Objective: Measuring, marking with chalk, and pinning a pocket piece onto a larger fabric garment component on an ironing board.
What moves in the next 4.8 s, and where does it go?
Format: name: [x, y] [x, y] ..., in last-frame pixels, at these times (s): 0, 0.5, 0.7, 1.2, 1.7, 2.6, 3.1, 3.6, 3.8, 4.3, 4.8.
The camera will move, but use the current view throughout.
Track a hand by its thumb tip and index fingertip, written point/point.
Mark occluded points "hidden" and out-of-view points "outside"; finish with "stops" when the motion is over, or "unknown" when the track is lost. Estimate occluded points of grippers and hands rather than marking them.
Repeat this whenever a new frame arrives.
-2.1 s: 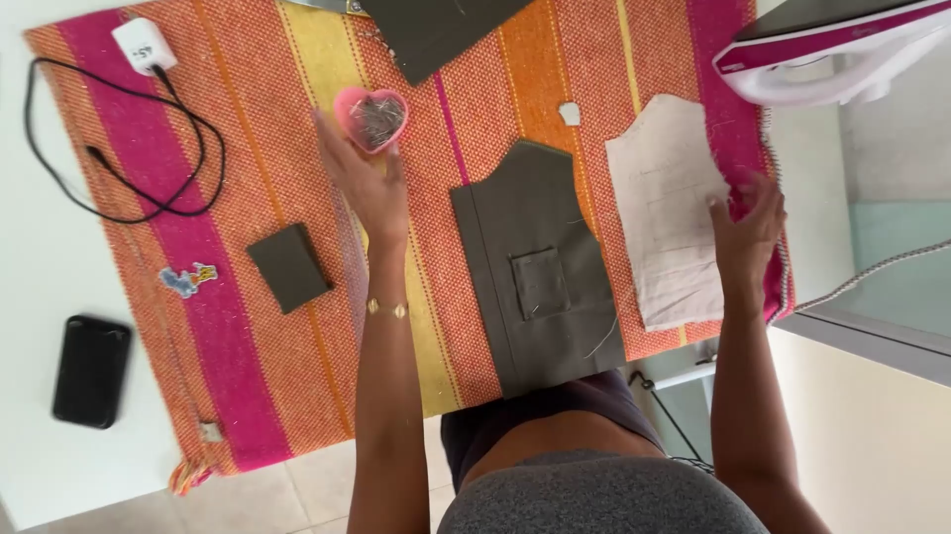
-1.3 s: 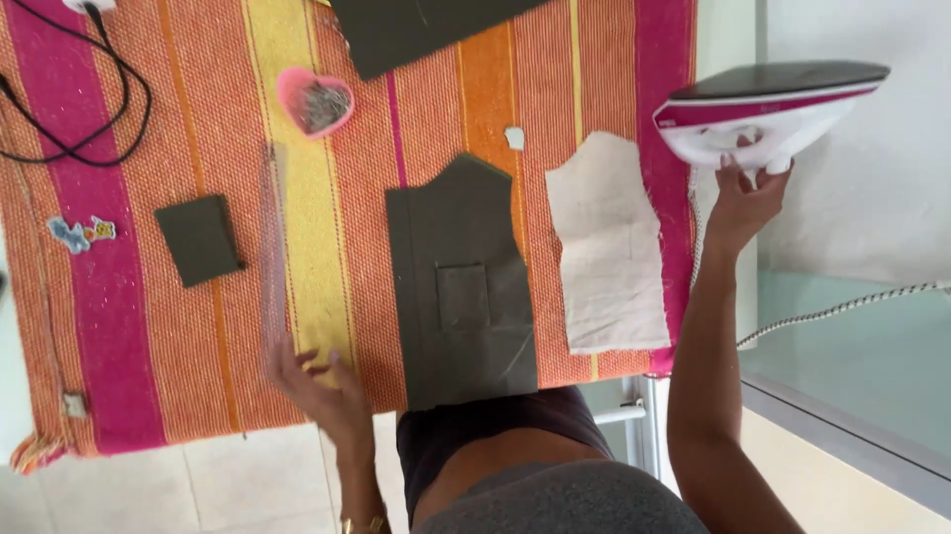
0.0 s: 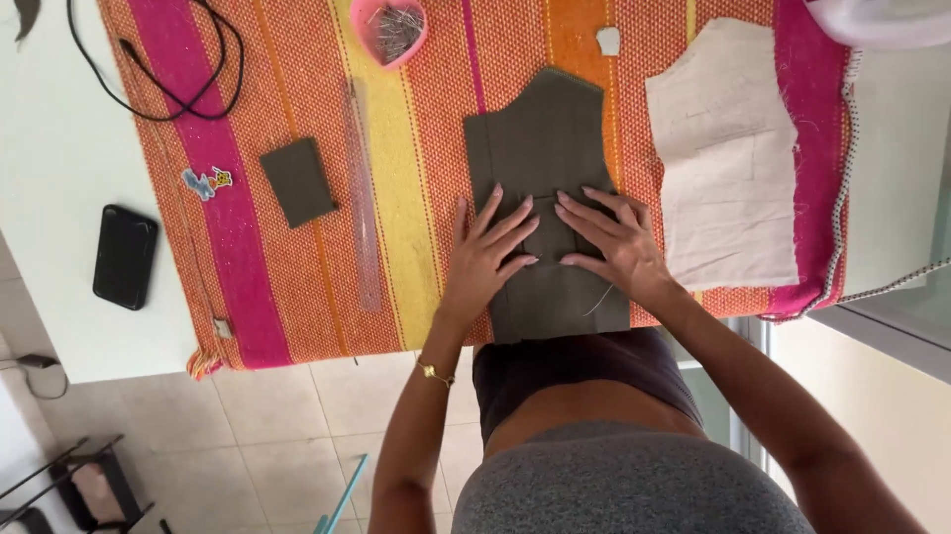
dark fabric panel with pinned pocket: [544, 208] [544, 208] [544, 208] [544, 208] [544, 208] [544, 208] [546, 204] [548, 211] [568, 169] [622, 70] [664, 70]
left hand: [542, 255]/[539, 216] [548, 268]/[543, 211] [542, 257]/[543, 208] [570, 247]/[582, 214] [569, 244]/[573, 214] [585, 226]/[576, 179] [558, 219]/[534, 170] [492, 200]/[458, 168] [501, 170]/[465, 134] outside outside
right hand: [555, 262]/[556, 210] [559, 261]/[559, 210] [564, 255]/[573, 198] [588, 282]/[573, 263] [620, 245]/[616, 213] [574, 180]/[606, 180] [588, 171]/[610, 176] [593, 182]/[607, 178] [627, 138]/[643, 134] [686, 10]/outside [713, 32]/outside

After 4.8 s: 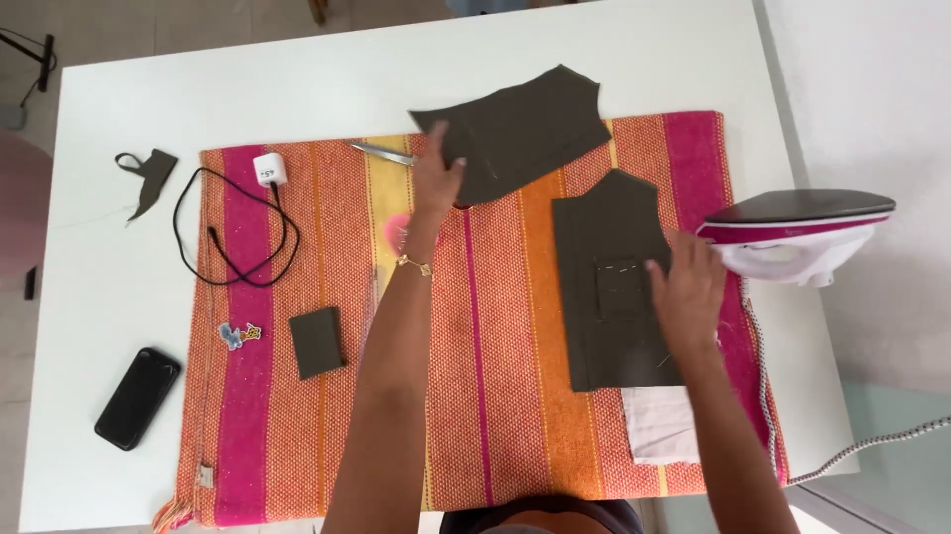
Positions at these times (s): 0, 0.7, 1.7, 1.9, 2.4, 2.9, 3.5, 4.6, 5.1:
plain dark fabric panel: [517, 133] [475, 377] [439, 433] [440, 411] [486, 404] [496, 381] [486, 405] stops
small dark pocket piece: [316, 343] [316, 343] [290, 414] [364, 441] [452, 386] [462, 404] [473, 371] [451, 341] [451, 341]
clear plastic ruler: [370, 311] [370, 311] [370, 311] [370, 311] [370, 311] [370, 311] [370, 311] [376, 335] [377, 338]
left hand: [466, 162]/[446, 120] [360, 448]/[361, 452] [267, 410]/[265, 379] [349, 416]/[360, 408] [468, 372]/[456, 371] [451, 375]/[453, 388] [481, 361]/[480, 360] [380, 384]/[374, 380] [388, 382]/[367, 373]
right hand: [646, 264]/[672, 234] [525, 393]/[537, 355] [446, 336]/[453, 333] [466, 338]/[460, 310] [552, 411]/[570, 398] [535, 300]/[541, 285] [574, 448]/[588, 433] [732, 350]/[742, 331] [669, 300]/[701, 294]

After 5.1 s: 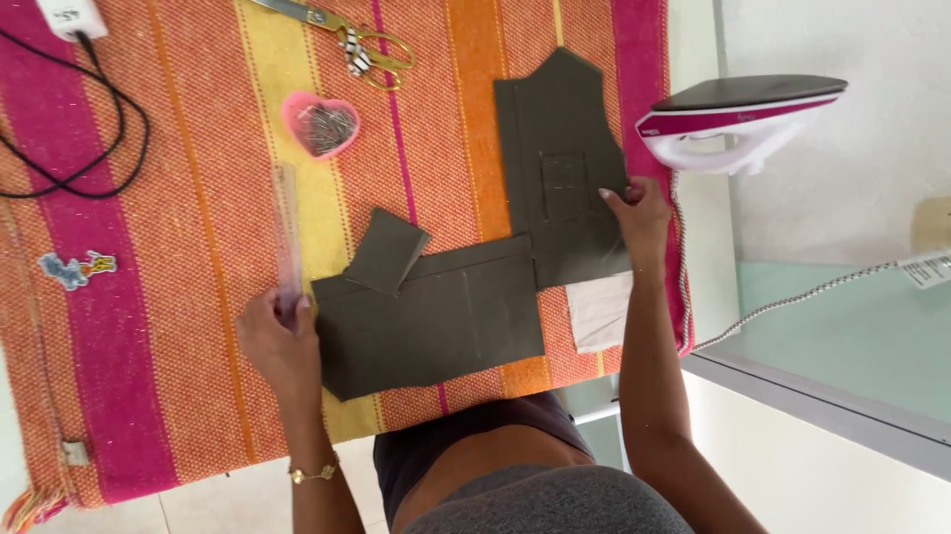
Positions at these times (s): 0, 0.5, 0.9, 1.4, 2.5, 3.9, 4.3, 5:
dark fabric panel with pinned pocket: [562, 175] [574, 30] [537, 100] stops
plain dark fabric panel: [431, 319] [431, 319] [431, 319] [431, 319] [431, 319] [431, 319] [453, 302] [482, 273]
small dark pocket piece: [386, 251] [386, 251] [386, 251] [386, 251] [386, 251] [316, 238] [257, 221] [257, 221]
clear plastic ruler: [287, 252] [289, 244] [294, 238] [350, 283] [486, 314] [542, 256] [542, 221] [496, 253]
white tailor's chalk: hidden [510, 143] [510, 143] [523, 160] hidden hidden hidden hidden
left hand: [308, 302]/[281, 293] [305, 289]/[284, 284] [308, 289]/[286, 273] [378, 294]/[385, 274] [454, 293]/[471, 251] [311, 242]/[274, 215] [397, 280]/[381, 255] [441, 317]/[439, 285]
right hand: [602, 191]/[630, 184] outside [509, 143]/[526, 129] [513, 161]/[532, 149] [455, 385]/[460, 383] [535, 324]/[554, 313] [541, 287]/[557, 296] [555, 274]/[567, 272]

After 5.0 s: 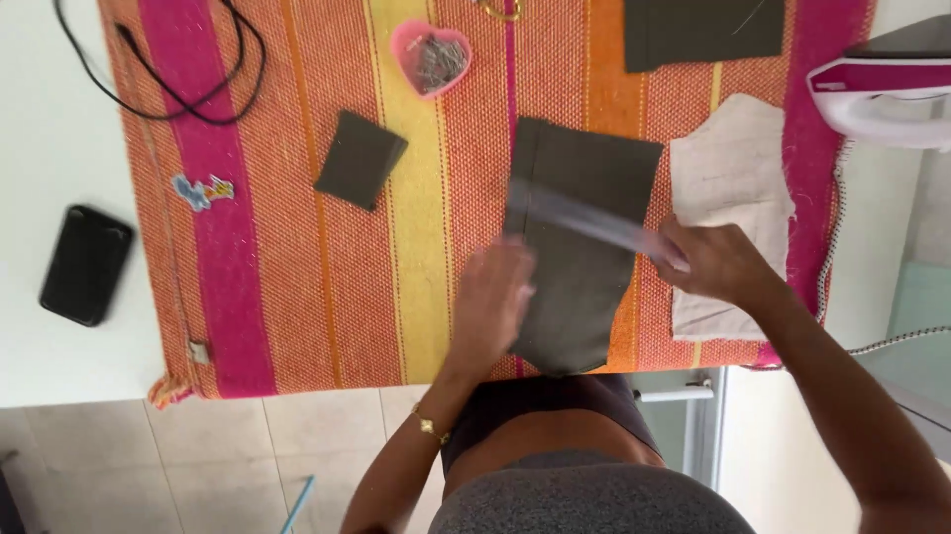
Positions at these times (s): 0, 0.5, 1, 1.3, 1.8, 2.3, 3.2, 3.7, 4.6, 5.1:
clear plastic ruler: [597, 224] [615, 245] [628, 241] [615, 238] [619, 235] [616, 236] [605, 281] stops
white tailor's chalk: hidden hidden hidden [654, 217] [560, 208] [553, 210] [582, 236] [546, 255] [540, 261] [595, 291]
left hand: [529, 287]/[532, 254] [591, 287]/[585, 238] [593, 287]/[590, 240] [594, 287]/[590, 240] [586, 279]/[590, 241] [583, 279]/[586, 241] [572, 324]/[579, 288] [570, 328]/[579, 293] [576, 328]/[574, 293] [568, 331]/[577, 292]
right hand: [661, 255]/[678, 255] [676, 267]/[680, 244] [692, 251]/[710, 219] [649, 227]/[653, 195] [554, 213]/[559, 196] [554, 213]/[556, 207] [576, 239]/[589, 231] [541, 259]/[547, 249] [541, 260]/[536, 256] [608, 292]/[610, 289]

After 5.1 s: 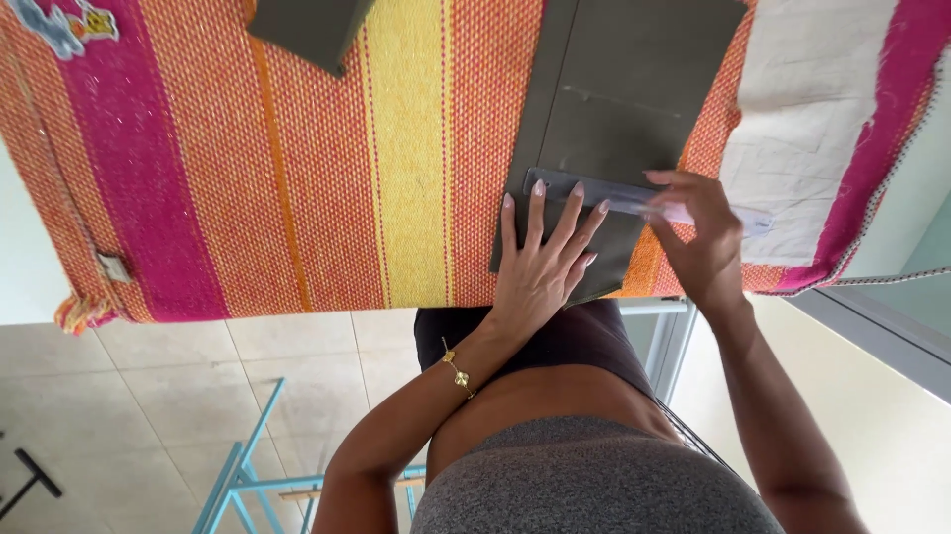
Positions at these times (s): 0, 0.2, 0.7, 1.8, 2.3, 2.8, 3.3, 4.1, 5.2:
plain dark fabric panel: [612, 141] [612, 141] [612, 141] [612, 141] [612, 141] [612, 141] [612, 141] [638, 162] [585, 161]
small dark pocket piece: [309, 30] [309, 30] [309, 30] [309, 30] [309, 30] [309, 30] [309, 30] [309, 30] outside
clear plastic ruler: [648, 202] [656, 205] [658, 203] [666, 209] [647, 206] [639, 204] [647, 206] [852, 152] [883, 167]
white tailor's chalk: [630, 205] [654, 220] [656, 223] [617, 166] [573, 163] [571, 157] [664, 75] [859, 200] [894, 170]
left hand: [591, 252]/[609, 205] [594, 255]/[610, 207] [591, 253]/[611, 206] [592, 252]/[610, 207] [588, 251]/[599, 210] [588, 250]/[594, 214] [589, 257]/[604, 205] [632, 152]/[627, 129] outside
right hand: [647, 207]/[651, 204] [652, 221]/[659, 217] [650, 229]/[659, 223] [589, 183]/[602, 150] [571, 170]/[581, 156] [572, 163]/[581, 154] [657, 72]/[690, 50] [817, 182]/[832, 185] [634, 164]/[653, 143]

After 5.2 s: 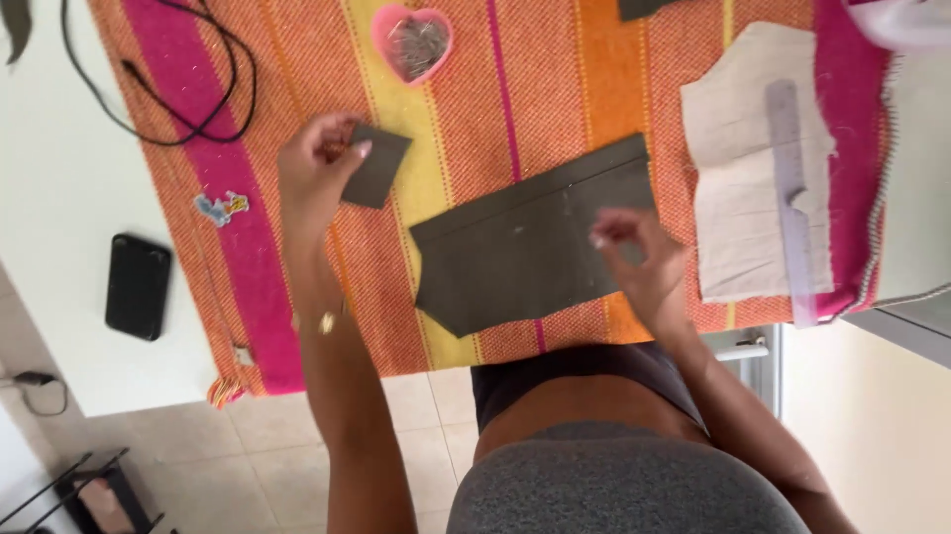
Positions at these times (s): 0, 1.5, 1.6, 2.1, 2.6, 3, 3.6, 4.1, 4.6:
small dark pocket piece: [373, 165] [554, 275] [554, 275] [545, 279] [552, 283] [561, 288] [559, 305] [576, 295] [578, 297]
left hand: [376, 148]/[359, 119] [544, 276]/[558, 266] [545, 276]/[556, 266] [548, 277]/[554, 268] [552, 279]/[556, 267] [557, 291]/[551, 281] [555, 299]/[548, 298] [566, 292]/[565, 277] [570, 291]/[565, 277]
right hand: [594, 237]/[602, 219] [564, 271]/[572, 253] [569, 271]/[577, 258] [558, 276]/[559, 265] [565, 279]/[567, 269] [565, 287]/[577, 272] [570, 301]/[574, 293] [570, 296]/[576, 285] [576, 295]/[576, 281]

